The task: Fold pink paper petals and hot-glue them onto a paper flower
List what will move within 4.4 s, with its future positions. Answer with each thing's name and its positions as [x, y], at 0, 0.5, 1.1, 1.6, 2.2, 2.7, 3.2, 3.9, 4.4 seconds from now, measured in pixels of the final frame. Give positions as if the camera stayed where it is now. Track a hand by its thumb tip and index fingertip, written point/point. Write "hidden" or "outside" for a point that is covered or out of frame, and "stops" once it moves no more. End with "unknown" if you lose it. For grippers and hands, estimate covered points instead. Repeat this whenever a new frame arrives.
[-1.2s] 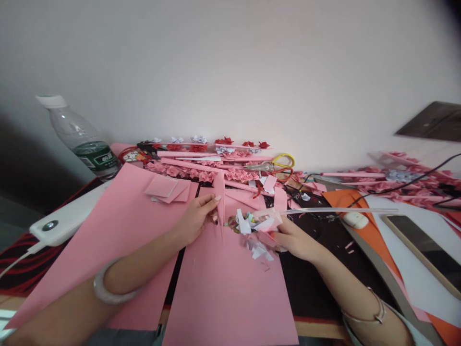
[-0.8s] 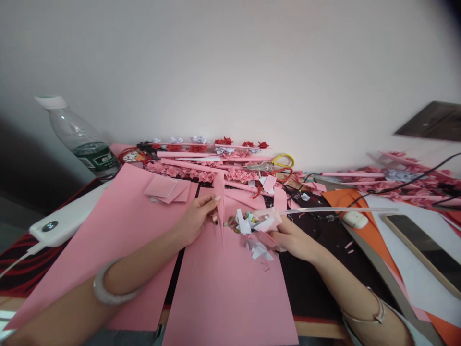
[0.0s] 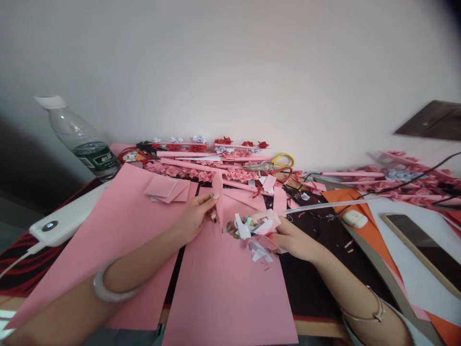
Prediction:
folded pink paper strip: [219, 204] [221, 205] [219, 204] [225, 202] [229, 208] [233, 210] [239, 217] [238, 217] [235, 222]
pink hot glue gun: [258, 225] [258, 221] [277, 193] [286, 192] stops
left hand: [221, 197]/[216, 208] [223, 199]/[218, 210] [221, 198]/[217, 207] [226, 204]/[225, 205] [228, 212]/[230, 209] [227, 214]/[231, 210] [234, 221]/[234, 220] [236, 221]/[236, 219] [245, 229]/[247, 229]
right hand: [267, 244]/[257, 239] [269, 238]/[255, 231] [283, 205]/[279, 194] [296, 195]/[296, 181] [261, 220]/[259, 221] [263, 220]/[262, 221] [258, 227]/[262, 223] [259, 227]/[263, 227] [258, 231]/[262, 232]

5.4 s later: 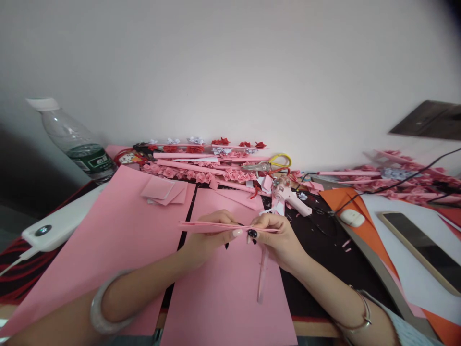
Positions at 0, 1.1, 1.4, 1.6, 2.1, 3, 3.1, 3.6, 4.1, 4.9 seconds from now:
folded pink paper strip: [229, 227] [245, 222] [254, 230] [254, 231] [253, 230] [254, 231] [254, 231] [249, 227] [248, 227] [242, 221]
left hand: [240, 230]/[237, 237] [230, 225]/[234, 226] [238, 233]/[240, 235] [239, 232]/[240, 236] [238, 232]/[237, 239] [239, 234]/[240, 237] [240, 234]/[240, 236] [235, 227]/[238, 230] [236, 226]/[238, 230] [227, 220]/[229, 224]
right hand: [252, 234]/[256, 235] [253, 227]/[256, 226] [248, 234]/[252, 236] [249, 237]/[255, 239] [246, 234]/[252, 236] [246, 236]/[255, 239] [246, 236]/[254, 239] [250, 230]/[258, 232] [250, 232]/[262, 233] [255, 224]/[265, 228]

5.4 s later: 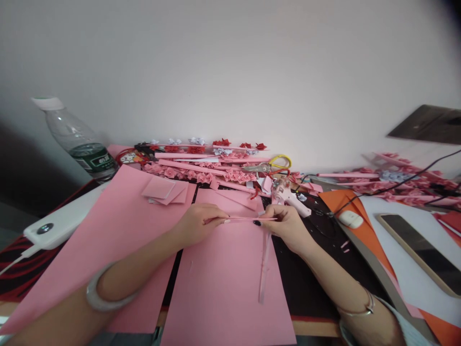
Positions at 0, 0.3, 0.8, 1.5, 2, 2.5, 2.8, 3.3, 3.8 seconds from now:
left hand: [226, 218]/[229, 221] [226, 217]/[228, 220] [224, 215]/[226, 218] [224, 216]/[227, 220] [224, 216]/[227, 220] [226, 219]/[228, 222] [223, 216]/[225, 220] [226, 220]/[228, 223] [231, 226]/[233, 230]
right hand: [256, 222]/[265, 225] [257, 222]/[272, 227] [260, 218]/[270, 223] [258, 219]/[270, 225] [258, 220]/[273, 225] [267, 208]/[276, 217] [288, 194]/[294, 210] [254, 223]/[253, 220] [258, 220]/[261, 232]

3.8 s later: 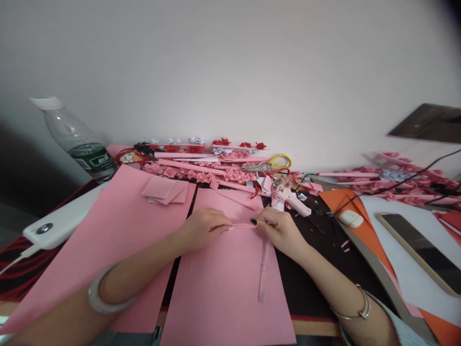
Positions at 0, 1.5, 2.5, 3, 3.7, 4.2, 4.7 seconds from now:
folded pink paper strip: [243, 225] [242, 224] [238, 222] [237, 223] [237, 221] [239, 228] [242, 234]
left hand: [231, 225]/[232, 229] [229, 224]/[234, 223] [234, 224]/[235, 225] [234, 225]/[235, 227] [234, 224]/[233, 226] [237, 229]/[235, 232] [242, 238]/[244, 239]
right hand: [258, 220]/[261, 231] [258, 222]/[258, 221] [254, 224]/[262, 240] [267, 207]/[274, 215] [266, 211]/[276, 222] [260, 217]/[262, 227] [244, 238]/[258, 246]

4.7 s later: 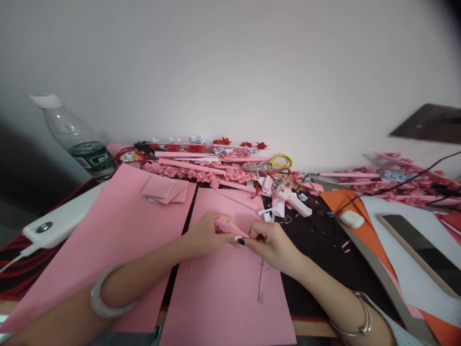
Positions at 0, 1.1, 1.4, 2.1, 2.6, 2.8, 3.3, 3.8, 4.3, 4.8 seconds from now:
left hand: [242, 238]/[244, 239] [236, 241]/[236, 247] [236, 241]/[236, 246] stops
right hand: [244, 238]/[259, 246] [261, 214]/[263, 220] [256, 223]/[260, 220] [258, 222]/[255, 212] [266, 209]/[278, 227] [273, 206]/[272, 229] [260, 219]/[272, 227] [263, 214]/[272, 225] [262, 216]/[277, 228] [259, 220]/[256, 217]

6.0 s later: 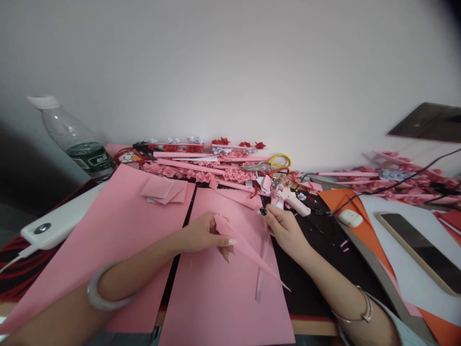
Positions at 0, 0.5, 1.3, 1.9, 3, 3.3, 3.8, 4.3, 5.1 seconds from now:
folded pink paper strip: [244, 247] [242, 239] [214, 220] [209, 215] [207, 211] [204, 204] [207, 202] [210, 201] [215, 199]
yellow and red handled scissors: [269, 165] [269, 165] [269, 165] [269, 165] [269, 150] [273, 141] [262, 169] [260, 179] [264, 188]
left hand: [238, 245]/[234, 248] [236, 238]/[231, 242] [220, 208]/[221, 220] [220, 198]/[212, 214] [220, 199]/[213, 206] [213, 192]/[209, 196] [214, 194]/[211, 196] [215, 195]/[211, 197] [216, 199]/[211, 194]
right hand: [261, 212]/[269, 229] [261, 209]/[270, 224] [268, 206]/[273, 216] [308, 173]/[302, 168] [289, 151]/[287, 149] [286, 162]/[293, 165] [269, 196]/[262, 192] [263, 202]/[260, 197] [266, 209]/[271, 207]

